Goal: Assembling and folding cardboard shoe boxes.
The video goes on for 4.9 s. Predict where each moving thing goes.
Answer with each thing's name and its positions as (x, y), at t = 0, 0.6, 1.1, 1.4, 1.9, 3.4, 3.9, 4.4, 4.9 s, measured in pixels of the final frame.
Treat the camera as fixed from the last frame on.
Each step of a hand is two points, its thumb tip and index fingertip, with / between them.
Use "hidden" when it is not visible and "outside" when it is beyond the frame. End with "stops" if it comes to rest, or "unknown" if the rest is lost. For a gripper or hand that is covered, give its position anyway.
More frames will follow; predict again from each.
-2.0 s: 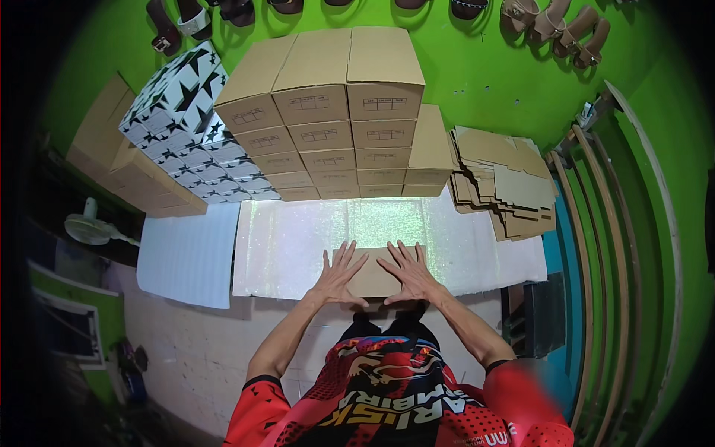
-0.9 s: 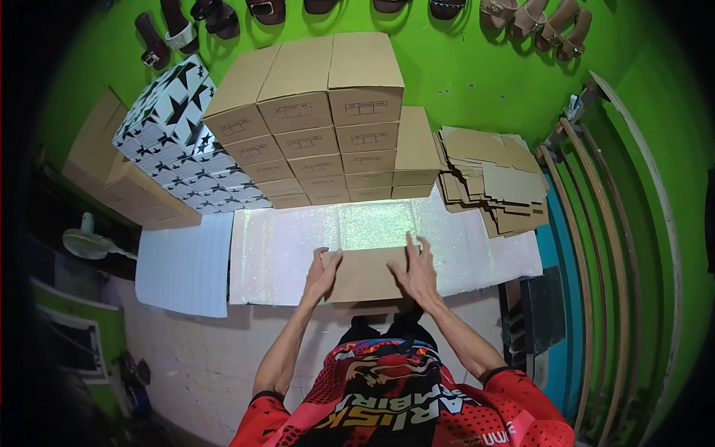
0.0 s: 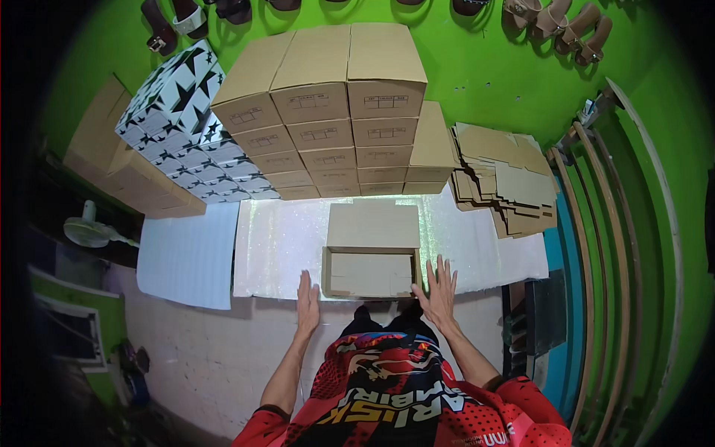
brown cardboard shoe box: (371, 257) (371, 252) (373, 251) (373, 251) (373, 255) (375, 263) (372, 262) (387, 256) (394, 255)
left hand: (319, 288)/(307, 271) (351, 288)/(333, 255) (348, 287)/(331, 256) (350, 288)/(331, 256) (351, 289)/(325, 256) (359, 295)/(361, 268) (356, 290)/(360, 268) (369, 270)/(366, 248) (380, 311)/(378, 278)
right hand: (412, 287)/(429, 262) (399, 269)/(417, 240) (405, 233)/(414, 214) (366, 211)/(371, 193) (377, 227)/(377, 213) (387, 296)/(384, 268) (382, 264)/(385, 237) (382, 316)/(392, 284) (379, 308)/(382, 279)

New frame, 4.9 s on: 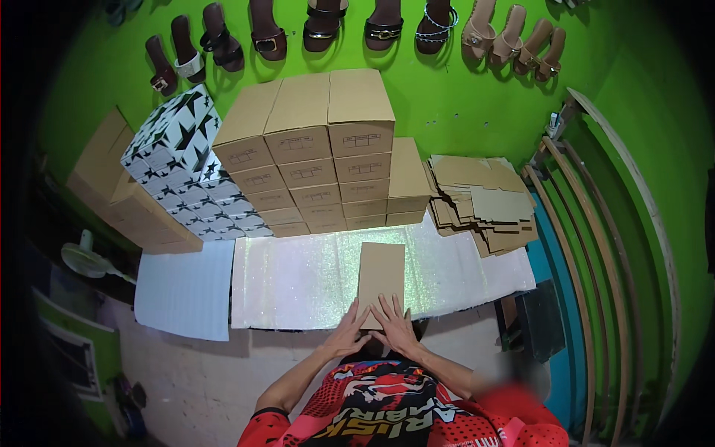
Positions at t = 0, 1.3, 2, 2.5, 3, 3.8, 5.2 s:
brown cardboard shoe box: (381, 284) (403, 158) (400, 154) (402, 151) (408, 154) stops
brown cardboard shoe box: (483, 186) (483, 186) (483, 186) (483, 186) (481, 184) (477, 252) (424, 295)
left hand: (372, 335)/(366, 305) (395, 215)/(399, 181) (403, 251)/(408, 219) (402, 258)/(393, 223) (428, 260)/(432, 228) (431, 270)/(432, 242) (408, 278)/(404, 290)
right hand: (371, 333)/(371, 305) (410, 195)/(401, 175) (405, 188)/(396, 168) (408, 190)/(405, 162) (463, 201)/(469, 187) (461, 244)/(474, 222) (427, 268)/(434, 253)

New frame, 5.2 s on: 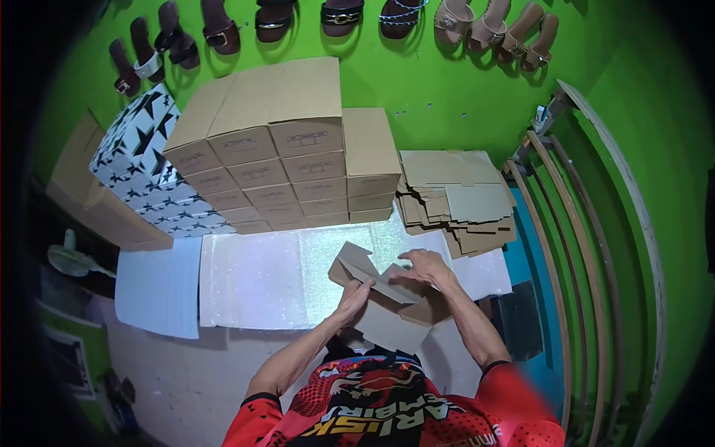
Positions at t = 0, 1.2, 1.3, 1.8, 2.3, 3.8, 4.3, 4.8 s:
brown cardboard shoe box: (388, 299) (323, 308) (320, 323) (330, 295) (324, 296) stops
left hand: (373, 281)/(370, 291) (315, 280)/(312, 278) (313, 285)/(307, 287) (297, 260)/(288, 240) (324, 282)/(324, 258) (299, 296)/(289, 275) (288, 284)/(280, 266) (297, 293)/(288, 273)
right hand: (392, 271)/(402, 254) (333, 334)/(337, 324) (330, 338)/(342, 331) (338, 306)/(341, 298) (331, 318)/(332, 299) (334, 282)/(345, 257) (319, 337)/(312, 316) (318, 298)/(317, 278)

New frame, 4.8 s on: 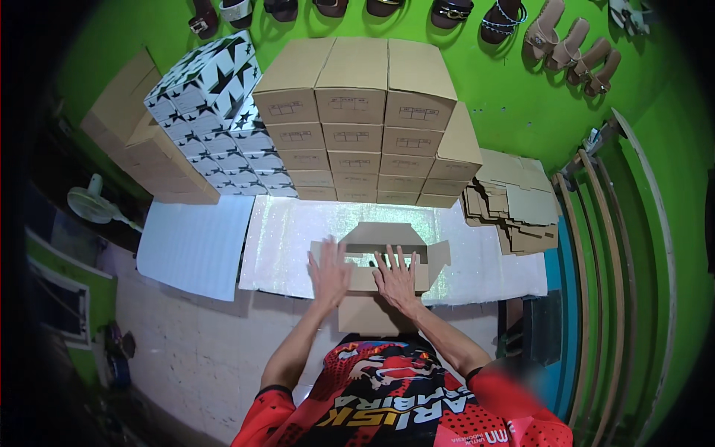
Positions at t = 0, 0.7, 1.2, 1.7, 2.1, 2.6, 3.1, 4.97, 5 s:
left hand: (350, 267)/(343, 245) (359, 275)/(352, 253) (367, 281)/(355, 256) (375, 297)/(352, 260) (375, 297)/(354, 260) (369, 291)/(349, 256) (365, 290)/(346, 260) (363, 302)/(360, 269) (363, 302)/(361, 269)
right hand: (373, 273)/(375, 253) (361, 298)/(370, 271) (414, 289)/(438, 269) (393, 281)/(418, 253) (382, 286)/(402, 255) (373, 300)/(385, 261) (374, 295)/(386, 264) (380, 294)/(399, 253) (381, 294)/(400, 253)

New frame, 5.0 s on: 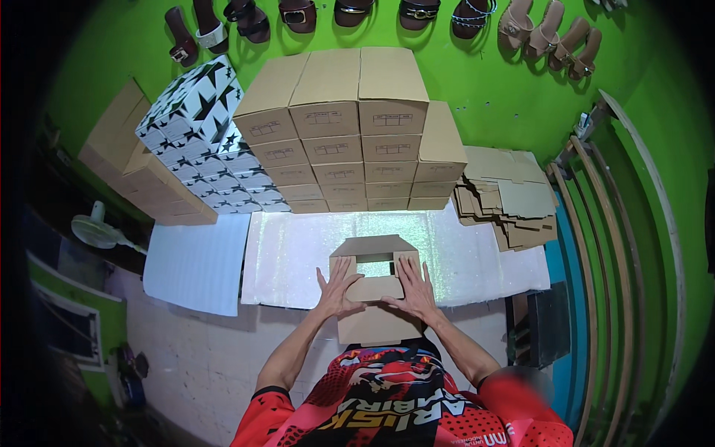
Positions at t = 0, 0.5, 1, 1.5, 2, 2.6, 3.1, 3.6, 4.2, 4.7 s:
left hand: (365, 309)/(361, 277) (364, 309)/(360, 277) (362, 285)/(357, 262) (356, 274)/(337, 252) (369, 307)/(361, 275) (373, 309)/(343, 266) (373, 308)/(364, 274) unknown
right hand: (381, 300)/(398, 260) (383, 302)/(396, 270) (384, 305)/(394, 273) (382, 307)/(392, 275) (381, 306)/(384, 276) (384, 266)/(393, 239) (386, 289)/(390, 273) (374, 279)/(375, 254) (373, 292)/(375, 256) (384, 297)/(394, 258)

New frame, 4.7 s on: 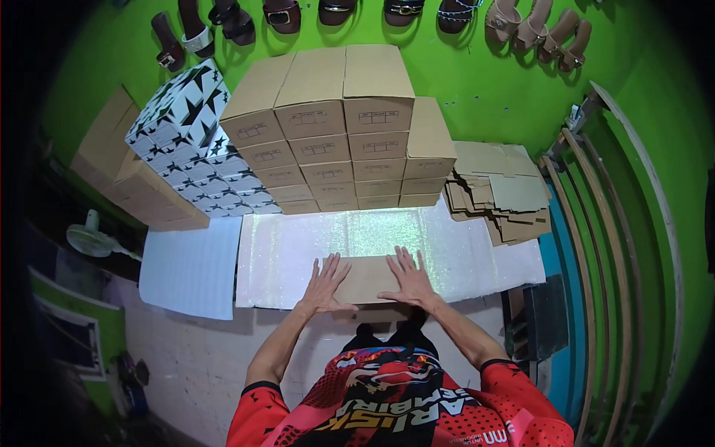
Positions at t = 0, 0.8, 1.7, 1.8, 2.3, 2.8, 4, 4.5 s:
brown cardboard shoe box: (366, 282) (365, 284) (367, 246) (368, 243) (372, 249) (377, 263) (374, 265) (371, 263)
left hand: (356, 311)/(347, 262) (360, 256)/(341, 255) (353, 283)/(342, 259) (353, 282)/(339, 257) (353, 267)/(344, 241) (358, 318)/(358, 296) (360, 286)/(335, 258) (358, 280)/(334, 253)
right hand: (377, 296)/(386, 256) (366, 272)/(382, 253) (377, 289)/(382, 267) (371, 270)/(377, 244) (373, 266)/(378, 236) (396, 310)/(387, 298) (390, 280)/(411, 253) (386, 267)/(397, 246)

